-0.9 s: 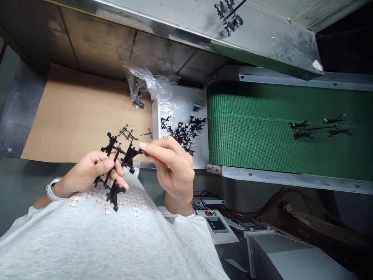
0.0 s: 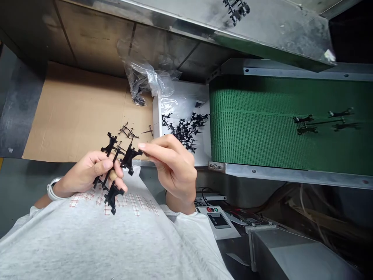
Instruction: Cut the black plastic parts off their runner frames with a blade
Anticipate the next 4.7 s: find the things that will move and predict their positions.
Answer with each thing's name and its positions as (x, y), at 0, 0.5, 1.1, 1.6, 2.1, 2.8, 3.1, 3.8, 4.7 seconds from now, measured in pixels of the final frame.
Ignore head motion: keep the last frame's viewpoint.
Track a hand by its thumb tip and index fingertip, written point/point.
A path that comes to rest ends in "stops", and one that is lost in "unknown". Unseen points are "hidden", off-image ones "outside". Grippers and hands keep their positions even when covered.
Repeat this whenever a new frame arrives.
black plastic runner frame: (111, 166) (113, 166) (114, 166) (113, 166) (113, 165) (108, 149) (108, 148) (107, 147) (107, 138)
metal blade knife: (145, 154) (147, 155) (151, 153) (147, 156) (151, 150) (139, 166) (136, 166) (135, 175) (145, 163)
left hand: (118, 161)/(119, 177) (118, 162)/(118, 178) (119, 163)/(121, 178) (119, 164)/(119, 179) (118, 162)/(120, 179) (112, 139)/(120, 148) (115, 145)/(119, 148) (114, 144)/(119, 148) (93, 130)/(120, 131)
right hand: (151, 154)/(136, 147) (152, 159)/(137, 147) (153, 157)/(140, 144) (150, 156)/(137, 148) (153, 154)/(141, 144) (138, 174)/(133, 159) (137, 172)/(133, 161) (134, 181)/(132, 169) (146, 164)/(145, 156)

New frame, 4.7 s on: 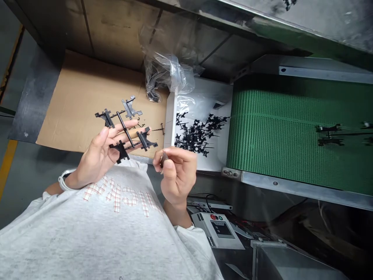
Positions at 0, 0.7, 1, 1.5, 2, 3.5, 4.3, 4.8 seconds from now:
black plastic runner frame: (125, 130) (135, 140) (127, 145) (127, 150) (125, 159) (128, 161) stops
metal blade knife: (163, 160) (160, 155) (165, 151) (164, 146) (158, 153) (160, 158) stops
left hand: (113, 119)/(138, 124) (88, 138)/(141, 138) (115, 137)/(120, 148) (133, 147)/(134, 157) (130, 155)/(132, 168) (134, 159)/(132, 172) stops
right hand: (163, 162)/(164, 152) (155, 140)/(153, 146) (148, 144)/(150, 150) (162, 141)/(142, 132) (155, 159)/(153, 142) (159, 161)/(151, 151) stops

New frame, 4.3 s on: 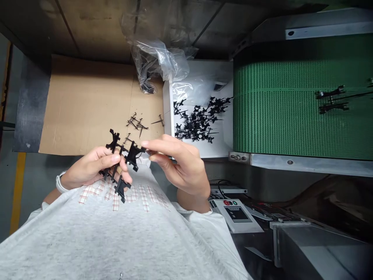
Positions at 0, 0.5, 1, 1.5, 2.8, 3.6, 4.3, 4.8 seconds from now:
black plastic runner frame: (118, 160) (118, 160) (118, 161) (118, 161) (114, 146) (116, 146) (119, 147) (120, 147)
metal blade knife: (150, 152) (149, 153) (149, 153) (149, 152) (148, 152) (141, 156) (140, 159) (143, 159)
left hand: (122, 158)/(125, 172) (122, 157)/(125, 170) (123, 157)/(125, 170) (122, 157)/(124, 171) (115, 136)/(122, 145) (122, 147)/(130, 148) (130, 155)/(128, 152) (132, 154)/(128, 152)
right hand: (150, 157)/(139, 147) (151, 155)/(138, 148) (151, 156)/(137, 148) (151, 155)/(138, 148) (140, 160)/(142, 145) (131, 168)/(137, 155) (132, 169)/(136, 159) (133, 170)/(140, 159)

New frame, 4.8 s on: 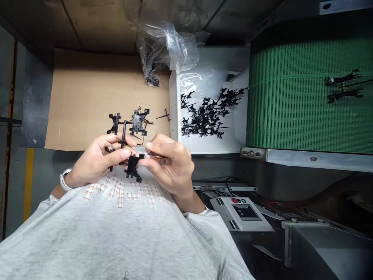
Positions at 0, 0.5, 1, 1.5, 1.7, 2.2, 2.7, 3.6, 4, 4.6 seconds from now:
metal blade knife: (148, 153) (148, 153) (148, 153) (149, 152) (148, 152) (149, 151) (149, 151) (148, 149) (149, 147) (150, 146)
right hand: (138, 165)/(144, 154) (138, 164)/(141, 153) (139, 163)/(143, 154) (138, 163)/(145, 152) (137, 162)/(143, 152) (139, 162)/(140, 154) (140, 161)/(143, 152) (137, 158)/(143, 153) (139, 157)/(145, 149) (140, 156)/(146, 148)

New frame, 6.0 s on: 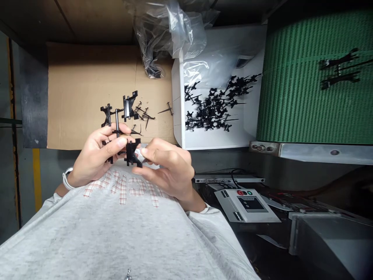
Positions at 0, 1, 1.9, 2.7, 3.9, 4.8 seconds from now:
black plastic runner frame: (118, 131) (116, 131) (131, 131) (140, 130) (132, 128) (135, 131)
metal blade knife: (143, 156) (142, 156) (146, 150) (157, 127) (143, 133) (159, 126)
black plastic part: hidden hidden hidden (117, 119) (114, 112) (98, 107)
left hand: (134, 137)/(126, 133) (131, 135)/(126, 132) (118, 114)/(127, 133) (124, 125)/(122, 133) (111, 105)/(113, 130) (98, 105)/(97, 122)
right hand: (131, 171)/(137, 160) (131, 169)/(138, 159) (130, 134)/(134, 143) (142, 109)/(140, 117) (123, 123)/(126, 132) (145, 121)/(146, 126)

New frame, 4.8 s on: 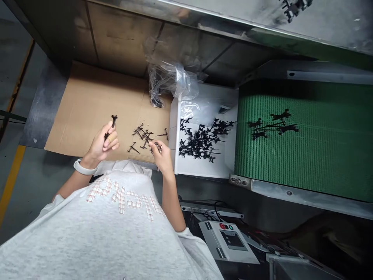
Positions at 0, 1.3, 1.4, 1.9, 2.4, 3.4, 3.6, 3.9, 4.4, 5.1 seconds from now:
metal blade knife: (159, 147) (124, 157) (122, 158) (129, 177) (122, 169) (62, 190) (59, 194) (39, 204) (56, 174) (123, 153)
black plastic part: (114, 121) (105, 142) (103, 144) (113, 154) (112, 158) (68, 181) (62, 188) (47, 195) (61, 173) (118, 155)
left hand: (113, 119)/(110, 134) (110, 137)/(109, 135) (109, 138)/(109, 137) (113, 149)/(115, 150) (115, 154)/(109, 161) (65, 179)/(65, 195) (57, 186)/(61, 199) (36, 197)/(50, 210) (52, 172)/(60, 192) (115, 154)/(119, 164)
right hand: (147, 140)/(147, 145) (112, 136)/(114, 134) (112, 138)/(114, 136) (124, 167)/(121, 165) (121, 173)/(117, 167) (71, 192)/(49, 192) (66, 197)/(46, 195) (44, 212)/(24, 203) (55, 186)/(46, 170) (119, 153)/(119, 154)

